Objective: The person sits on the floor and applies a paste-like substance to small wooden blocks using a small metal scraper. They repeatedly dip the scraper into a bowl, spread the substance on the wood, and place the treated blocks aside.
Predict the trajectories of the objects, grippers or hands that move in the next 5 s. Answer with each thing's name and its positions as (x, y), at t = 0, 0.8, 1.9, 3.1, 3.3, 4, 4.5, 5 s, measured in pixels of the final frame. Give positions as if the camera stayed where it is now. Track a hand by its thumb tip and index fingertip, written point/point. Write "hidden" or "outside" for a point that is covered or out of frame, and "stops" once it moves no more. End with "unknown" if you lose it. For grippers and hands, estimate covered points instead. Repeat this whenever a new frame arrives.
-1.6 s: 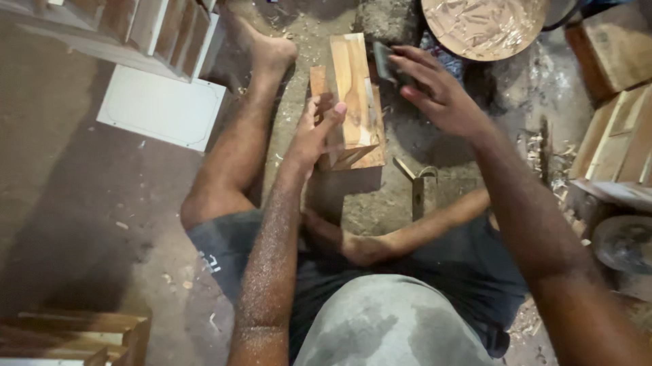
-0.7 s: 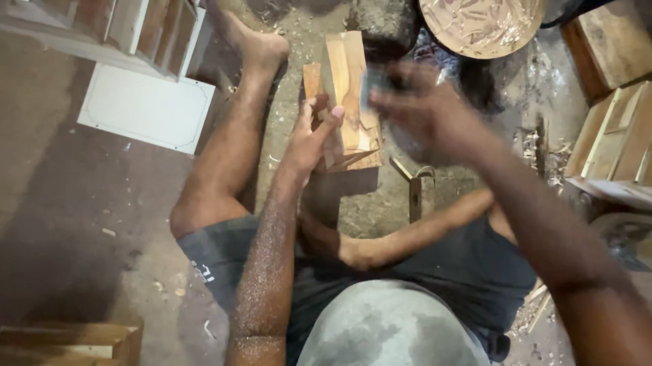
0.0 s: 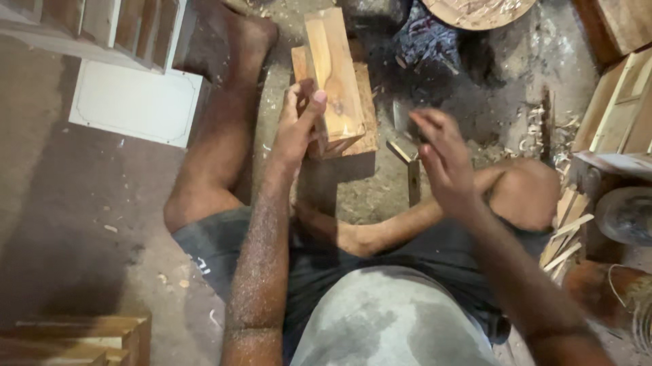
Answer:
small metal scraper: (404, 120) (423, 147) (482, 6) (369, 71) (355, 85) (341, 147) (341, 132) (464, 47)
wooden box with striped sides: (333, 81) (341, 85) (348, 128) (331, 113) (331, 113) (331, 113) (353, 118) (345, 127)
left hand: (316, 94)/(309, 83) (372, 159)/(306, 118) (324, 149)/(301, 116) (265, 97)/(243, 78) (269, 99)/(250, 82) (289, 102)/(271, 83) (311, 113)/(301, 103) (325, 145)/(323, 140)
right hand: (419, 141)/(412, 115) (434, 160)/(431, 143) (488, 15)/(487, 8) (358, 79)/(356, 82) (358, 102)/(355, 104) (355, 170)/(338, 160) (342, 152)/(335, 141) (480, 56)/(476, 54)

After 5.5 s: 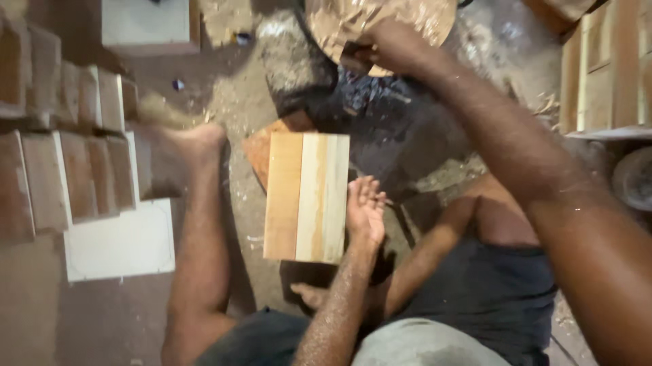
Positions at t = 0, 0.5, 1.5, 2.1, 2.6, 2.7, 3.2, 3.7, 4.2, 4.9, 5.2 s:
small metal scraper: (356, 57) (323, 126) (303, 172) (314, 174) (295, 202) (317, 209) (330, 214) (305, 186) (314, 206) (338, 185) (336, 201)
wooden box with striped sides: (307, 197) (299, 187) (299, 187) (299, 187) (299, 187) (299, 187) (299, 187) (299, 187) (298, 183) (298, 178) (301, 174)
left hand: (349, 186)/(362, 177) (199, 218)/(197, 208) (223, 191)/(219, 186) (241, 190)/(235, 184) (241, 190)/(236, 184) (241, 190)/(236, 185) (246, 188)/(239, 182) (250, 187)/(243, 182) (260, 192)/(251, 185) (265, 198)/(254, 190) (270, 188)/(264, 183)
right hand: (360, 57)/(358, 46) (335, 123)/(326, 124) (320, 185)/(307, 181) (322, 175)/(311, 173) (315, 220)/(301, 215) (319, 215)/(305, 211) (324, 208)/(317, 204) (330, 196)/(317, 194) (319, 220)/(312, 211) (344, 198)/(333, 187) (411, 62)/(413, 43)

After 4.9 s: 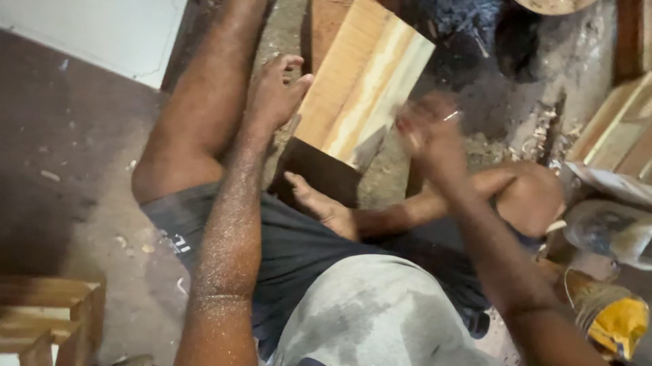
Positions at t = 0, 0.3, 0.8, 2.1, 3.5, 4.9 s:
small metal scraper: (404, 117) (389, 132) (365, 154) hidden (405, 115) (409, 118)
wooden box with striped sides: (363, 83) (372, 79) (361, 101) outside hidden hidden
wooden box with white panel: (92, 33) (92, 33) (92, 33) (92, 33) (92, 33) outside
left hand: (305, 84)/(293, 66) (314, 75)/(305, 64) (314, 92)/(301, 80) (26, 316)/outside (133, 58)/(85, 15) outside
right hand: (402, 134)/(398, 116) (538, 31)/(555, 12) (365, 184)/(365, 161) (405, 118)/(393, 118) (429, 110)/(408, 114) (433, 111)/(409, 119)

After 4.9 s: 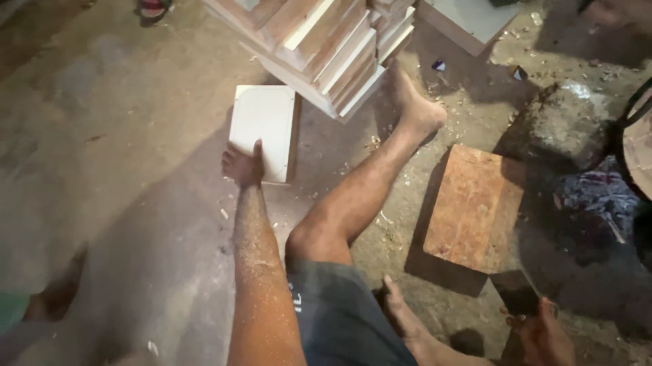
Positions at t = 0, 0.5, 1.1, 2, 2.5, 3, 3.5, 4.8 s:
small metal scraper: (514, 291) (501, 279) (498, 290) (499, 292) (492, 275) (502, 276) (532, 284) (339, 191)
wooden box with white panel: (264, 133) (267, 176) (272, 219) (367, 257) (394, 233) (429, 203) (504, 249) (498, 230)
left hand: (261, 140)/(224, 141) (265, 197)/(229, 193) (273, 248)/(245, 240) (460, 129)/(454, 107) (510, 124)/(514, 107) (435, 202)/(437, 165) (523, 253)/(525, 211) (353, 176)/(348, 181)
right hand: (544, 294)/(515, 292) (531, 292)/(502, 285) (529, 297)/(498, 289) (527, 302)/(501, 295) (520, 295)/(498, 279) (526, 292)/(499, 280) (529, 302)/(527, 290) outside

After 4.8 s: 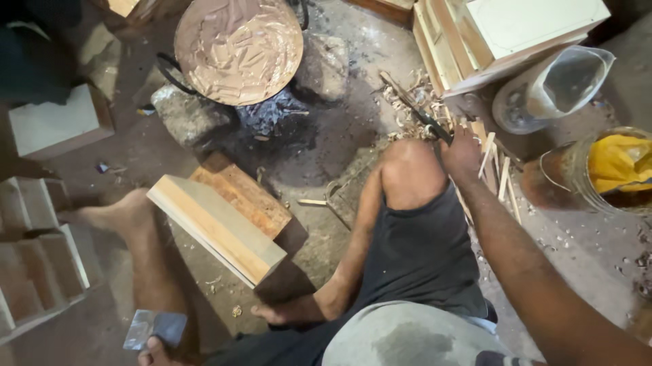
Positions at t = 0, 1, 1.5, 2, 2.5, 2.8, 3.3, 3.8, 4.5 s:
small metal scraper: (155, 330) (163, 324) (162, 316) (169, 312) (170, 307) (174, 305) stops
long dark stirring stick: (420, 110) (381, 115) (280, 89) (257, 47) (223, 79) (284, 71) (214, 96) (241, 61) (231, 61)
left hand: (142, 314)/(151, 316) (156, 336)/(165, 329) (158, 326)/(166, 320) (161, 321)/(173, 318) (165, 316)/(179, 317) stops
right hand: (442, 139)/(458, 126) (427, 168)/(424, 138) (333, 87)/(328, 73) (304, 38)/(315, 40) (263, 76)/(261, 70) (322, 65)/(335, 66) (255, 94)/(254, 88) (285, 67)/(284, 59) (279, 53)/(274, 47)

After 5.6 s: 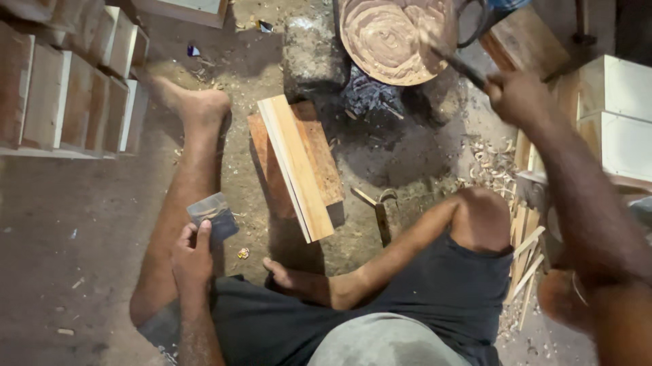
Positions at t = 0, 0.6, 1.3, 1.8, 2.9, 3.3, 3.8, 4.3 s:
long dark stirring stick: (461, 67) (461, 92) (433, 82) (409, 61) (401, 52) (443, 52) (420, 62) (405, 56)
right hand: (483, 87)/(480, 89) (498, 106)/(496, 98) (462, 104)/(464, 94) (441, 87)/(439, 77) (432, 71)/(429, 69) (458, 77)/(456, 69) (451, 95)/(443, 88) (431, 86)/(426, 76)

